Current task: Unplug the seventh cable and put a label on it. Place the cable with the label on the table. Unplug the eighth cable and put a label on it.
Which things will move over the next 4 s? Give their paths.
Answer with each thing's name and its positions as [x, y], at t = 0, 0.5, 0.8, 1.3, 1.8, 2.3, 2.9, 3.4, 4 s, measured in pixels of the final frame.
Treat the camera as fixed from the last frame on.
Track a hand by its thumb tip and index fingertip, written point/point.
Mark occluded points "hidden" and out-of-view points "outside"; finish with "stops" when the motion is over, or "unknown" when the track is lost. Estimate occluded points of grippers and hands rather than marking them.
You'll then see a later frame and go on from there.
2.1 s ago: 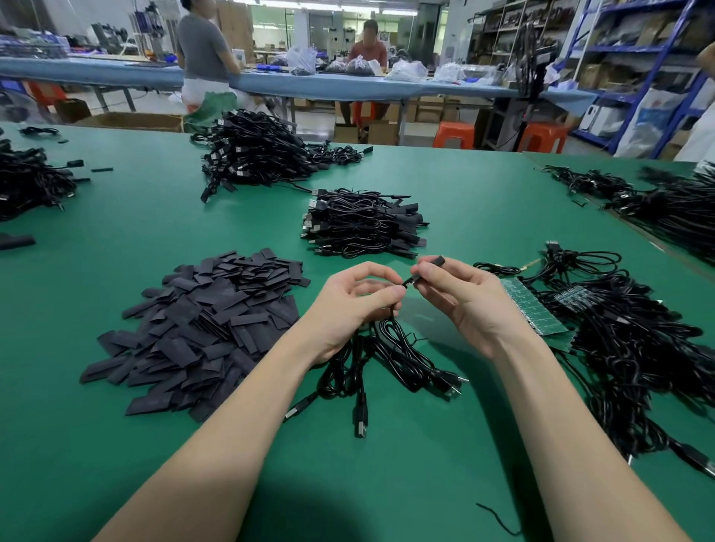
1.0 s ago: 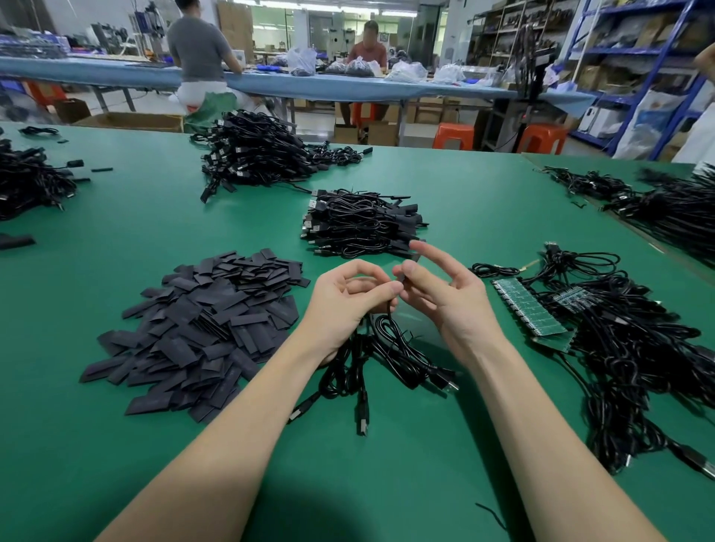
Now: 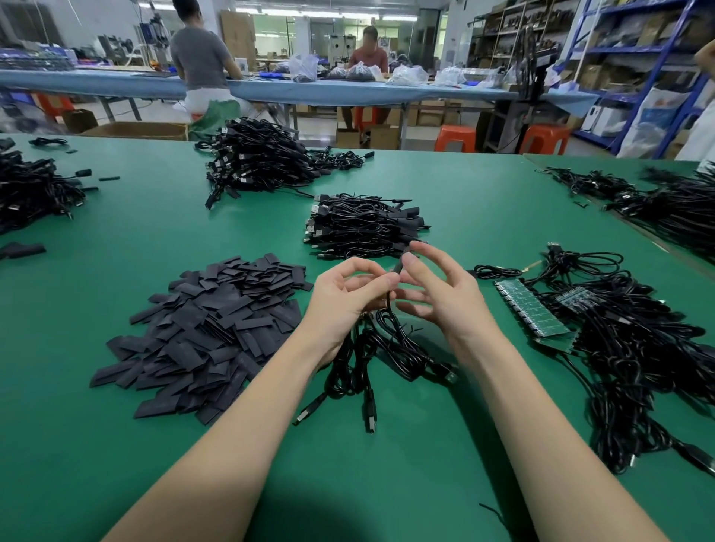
coiled black USB cable: [407, 351] [426, 313] [431, 319] [411, 284] [384, 246] [354, 202] hidden hidden hidden
coiled black USB cable: [397, 353] [422, 317] [413, 344] [409, 365] [406, 365] [406, 365] [406, 365] [394, 369] [394, 372]
flat black label sleeve: [402, 265] [455, 240] [451, 237] [482, 259] [434, 263] hidden hidden hidden hidden
left hand: [397, 281]/[386, 277] [386, 272]/[387, 285] [405, 297]/[399, 321] [419, 293]/[412, 284] [391, 246]/[394, 238] [342, 195]/[349, 192] [364, 256]/[368, 262] [361, 264]/[364, 275] [386, 272]/[386, 270]
right hand: [402, 260]/[402, 252] [414, 273]/[420, 270] [412, 282]/[415, 277] [431, 257]/[436, 257] [418, 268]/[406, 286] [411, 278]/[399, 297] [404, 281]/[393, 300] [371, 303]/[380, 297] [381, 275]/[383, 276]

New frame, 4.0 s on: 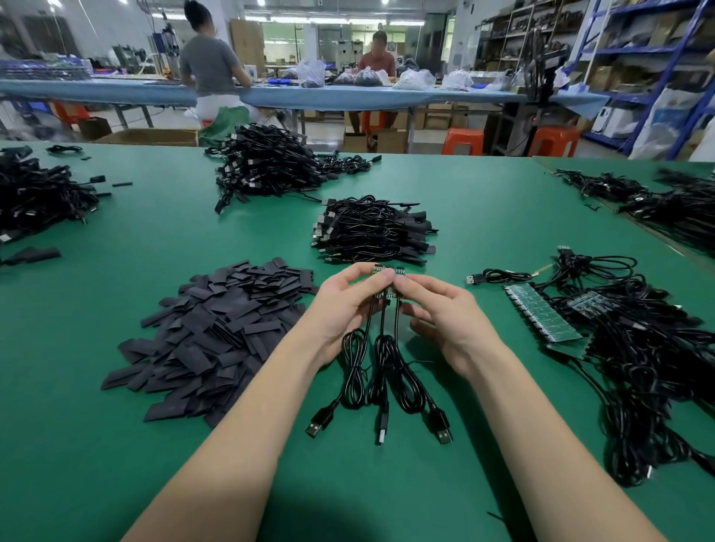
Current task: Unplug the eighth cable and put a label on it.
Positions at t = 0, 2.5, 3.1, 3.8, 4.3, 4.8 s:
coiled black USB cable: [402, 378] [410, 365] [397, 368] [386, 370] stops
coiled black USB cable: [380, 378] [374, 373] [370, 378] [365, 384] [364, 388] [366, 391]
coiled black USB cable: [354, 371] [352, 380] [350, 382] [344, 387] stops
flat black label sleeve: hidden [374, 241] [435, 271] [436, 285] [438, 288] [429, 279]
left hand: [394, 276]/[394, 274] [384, 285]/[386, 280] [394, 287]/[397, 282] [401, 300]/[400, 291] [401, 302]/[399, 294] [406, 295]/[396, 286]
right hand: [389, 279]/[391, 280] [352, 250]/[362, 243] [432, 267]/[429, 264] [433, 286]/[427, 279] [434, 295]/[430, 283] [421, 279]/[419, 275]

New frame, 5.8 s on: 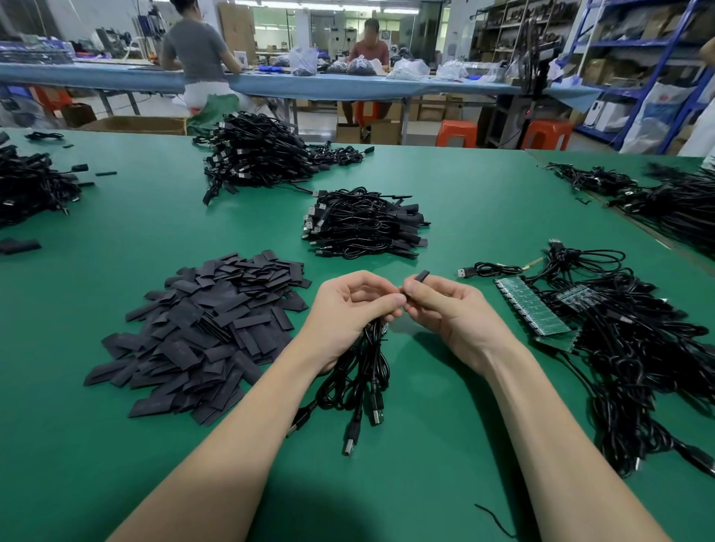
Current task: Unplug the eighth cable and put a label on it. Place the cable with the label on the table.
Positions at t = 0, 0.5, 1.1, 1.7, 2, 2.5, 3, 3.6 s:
coiled black USB cable: [375, 362] [375, 358] [382, 346] [401, 300] [388, 238] [367, 246] hidden hidden
coiled black USB cable: [356, 384] [358, 385] [375, 376] [400, 374] [400, 374] [400, 374] [400, 374] [400, 367]
coiled black USB cable: [334, 388] [335, 386] [341, 382] [341, 379] [341, 379] [341, 379] [341, 379] [350, 364]
flat black label sleeve: [416, 282] [405, 271] [422, 273] [443, 265] [447, 237] [411, 266] stops
left hand: [403, 303]/[399, 295] [395, 293]/[389, 287] [411, 302]/[397, 287] [421, 294]/[403, 283] [399, 248]/[395, 235] [361, 246]/[361, 238] [369, 259]/[360, 268] [373, 252]/[362, 267]
right hand: [407, 287]/[403, 287] [400, 271]/[407, 252] [419, 264]/[423, 256] [454, 256]/[451, 255] [451, 267]/[448, 265] [436, 267]/[432, 265] [399, 290]/[399, 297] [380, 306]/[388, 283]

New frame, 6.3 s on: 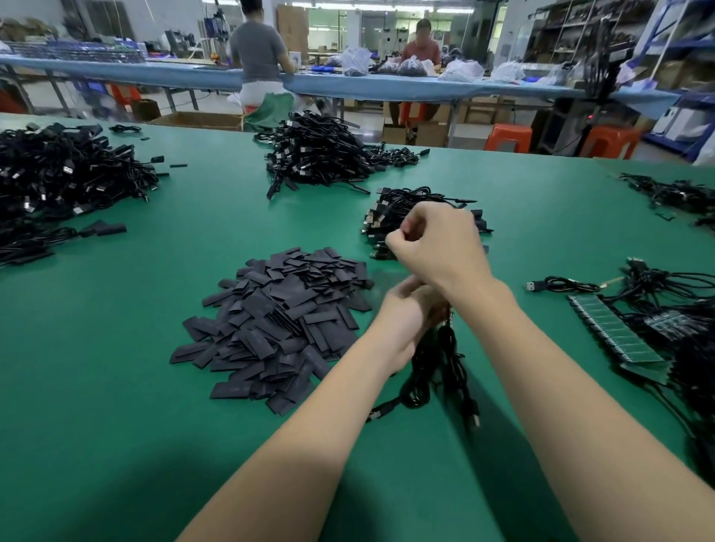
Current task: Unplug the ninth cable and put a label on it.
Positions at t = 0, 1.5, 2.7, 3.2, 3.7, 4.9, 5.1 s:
flat black label sleeve: hidden [501, 261] [513, 286] [501, 291] [499, 289] [491, 299] [490, 298]
left hand: [433, 295]/[440, 283] [464, 296]/[460, 293] [474, 309]/[464, 298] [474, 314]/[462, 301] [476, 315]/[474, 301] stops
right hand: [397, 232]/[400, 238] [504, 260]/[498, 251] [514, 294]/[505, 280] [498, 299]/[491, 287] [498, 292]/[489, 286] [489, 301]/[477, 295] [488, 303]/[474, 298]

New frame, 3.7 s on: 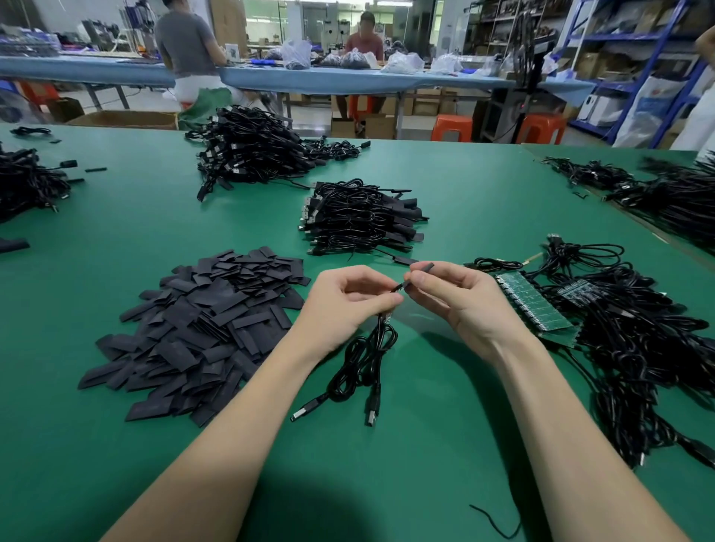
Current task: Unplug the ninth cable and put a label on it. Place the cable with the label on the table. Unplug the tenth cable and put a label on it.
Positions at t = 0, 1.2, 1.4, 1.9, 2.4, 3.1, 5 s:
coiled black USB cable: [374, 352] [377, 354] [378, 355] [381, 351] [381, 350] [398, 277] hidden
coiled black USB cable: [347, 374] [347, 374] [347, 375] [347, 371] [347, 371] [348, 370] [380, 351]
flat black label sleeve: [418, 275] [414, 284] [412, 284] [404, 273] [404, 274] [457, 243] hidden
left hand: [401, 302]/[398, 289] [403, 305]/[393, 292] [402, 305]/[394, 293] [398, 296]/[389, 288] [398, 295]/[389, 287] [424, 252]/[429, 246] [387, 287]/[394, 293]
right hand: [416, 277]/[410, 273] [411, 287]/[402, 282] [410, 289]/[400, 285] [401, 272]/[404, 254] [400, 272]/[403, 257] [465, 241]/[464, 241] [382, 255]/[381, 251]

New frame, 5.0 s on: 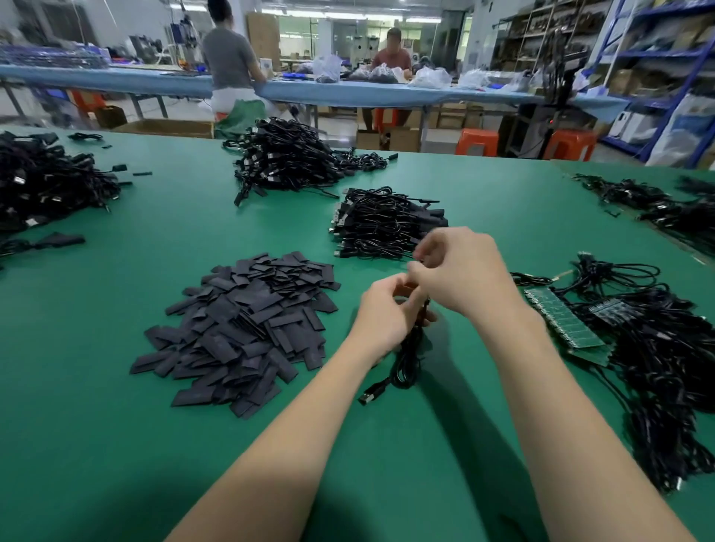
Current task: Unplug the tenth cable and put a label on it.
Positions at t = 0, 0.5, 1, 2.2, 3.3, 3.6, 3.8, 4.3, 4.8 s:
coiled black USB cable: [408, 358] [397, 350] [387, 343] [380, 333] [380, 350] stops
flat black label sleeve: hidden hidden [380, 234] [411, 303] [443, 285] [436, 293] [445, 292] [437, 275] [457, 265]
right hand: [415, 264]/[414, 260] [324, 276]/[305, 274] [394, 219]/[384, 218] [421, 300]/[415, 286] [442, 277]/[439, 270] [431, 295]/[430, 281] [435, 280]/[438, 273] [435, 276]/[436, 272] [453, 265]/[455, 252]

